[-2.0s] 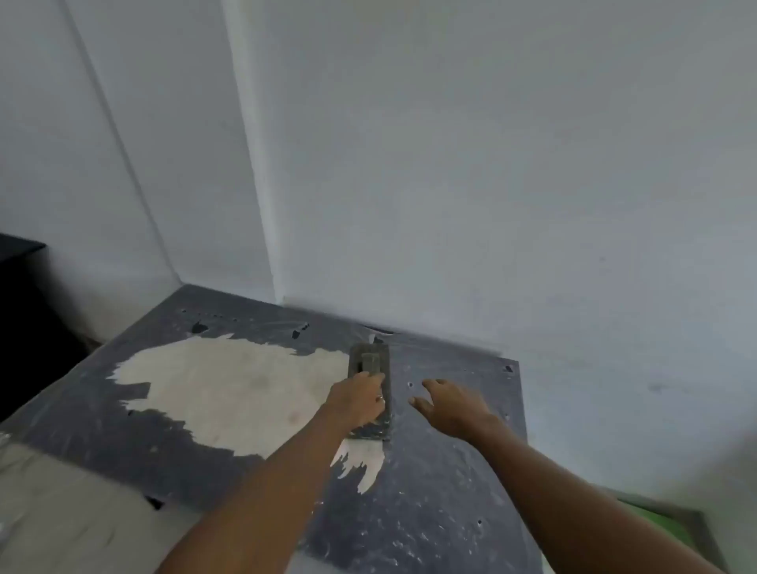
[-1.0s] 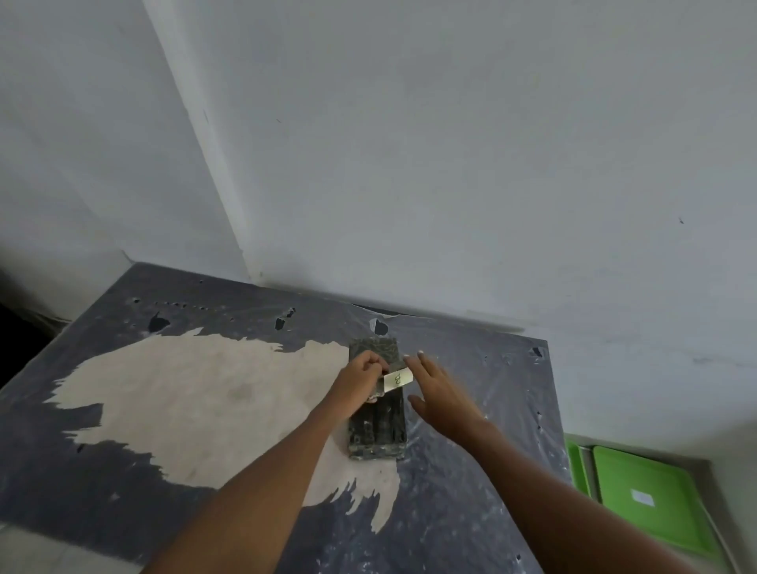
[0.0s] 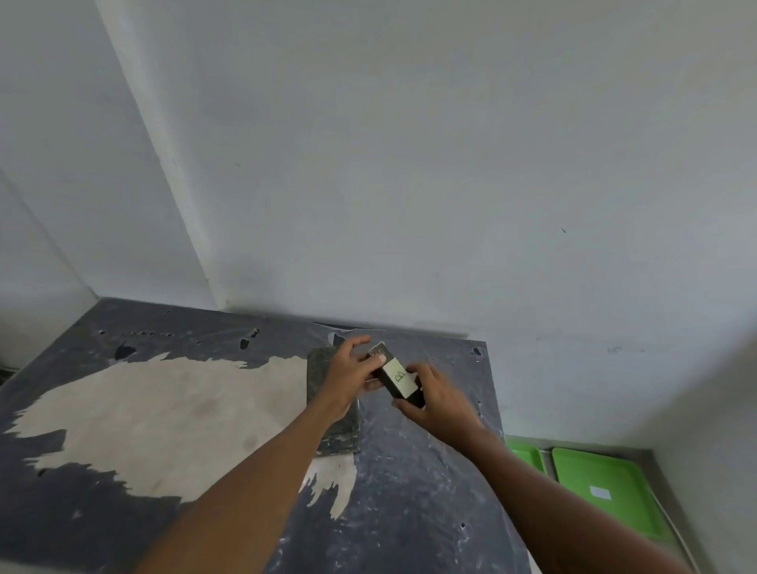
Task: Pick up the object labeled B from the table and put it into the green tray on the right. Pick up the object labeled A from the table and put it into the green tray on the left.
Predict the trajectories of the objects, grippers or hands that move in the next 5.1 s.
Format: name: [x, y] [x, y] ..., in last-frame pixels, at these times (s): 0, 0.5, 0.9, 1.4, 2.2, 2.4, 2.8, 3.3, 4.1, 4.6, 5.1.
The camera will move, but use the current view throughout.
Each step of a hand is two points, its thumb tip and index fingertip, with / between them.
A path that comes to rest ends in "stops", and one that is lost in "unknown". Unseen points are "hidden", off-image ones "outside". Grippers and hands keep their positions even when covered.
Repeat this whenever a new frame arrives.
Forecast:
small black block labeled B: [397, 376] [405, 365] [419, 402] [450, 421] [651, 451] [722, 482] [707, 495] [608, 500] [590, 479] [589, 474] [590, 472]
left hand: [384, 359]/[374, 342] [402, 370]/[403, 355] [416, 395]/[409, 380] [438, 410]/[437, 407] [605, 431]/[607, 434] [671, 470]/[668, 470] [671, 495]/[663, 482] [577, 495]/[577, 479] [571, 488]/[569, 473] stops
right hand: [396, 402]/[406, 373] [399, 401]/[426, 345] [439, 414]/[435, 390] [461, 447]/[461, 412] [681, 462]/[666, 439] [755, 494]/[736, 470] [732, 503]/[717, 482] [623, 511]/[618, 499] [605, 485]/[598, 473] [605, 484]/[599, 465] [607, 487]/[603, 471]

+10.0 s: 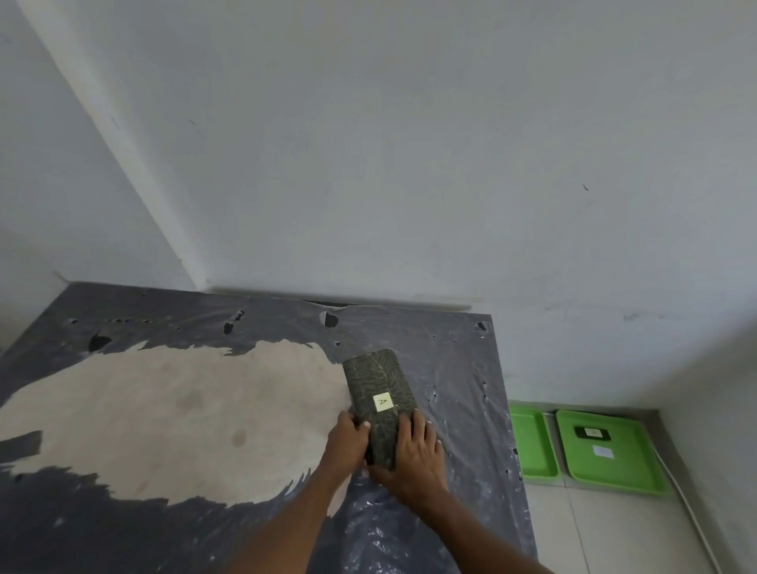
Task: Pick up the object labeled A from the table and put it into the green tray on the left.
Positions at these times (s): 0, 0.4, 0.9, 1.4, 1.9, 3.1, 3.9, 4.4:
large dark wrapped block labeled A: [382, 406] [395, 412] [410, 417] [427, 417] [529, 429] [605, 473] [509, 439] [494, 422]
left hand: [365, 423]/[360, 420] [367, 413]/[351, 387] [396, 447]/[394, 383] [420, 451]/[413, 386] [553, 480]/[531, 400] [639, 509]/[609, 440] [518, 468]/[514, 425] [503, 442]/[497, 403]
right hand: [365, 465]/[401, 416] [427, 470]/[410, 404] [430, 448]/[423, 401] [457, 451]/[464, 388] [594, 456]/[596, 402] [687, 473]/[682, 448] [554, 465]/[556, 446] [530, 469]/[534, 447]

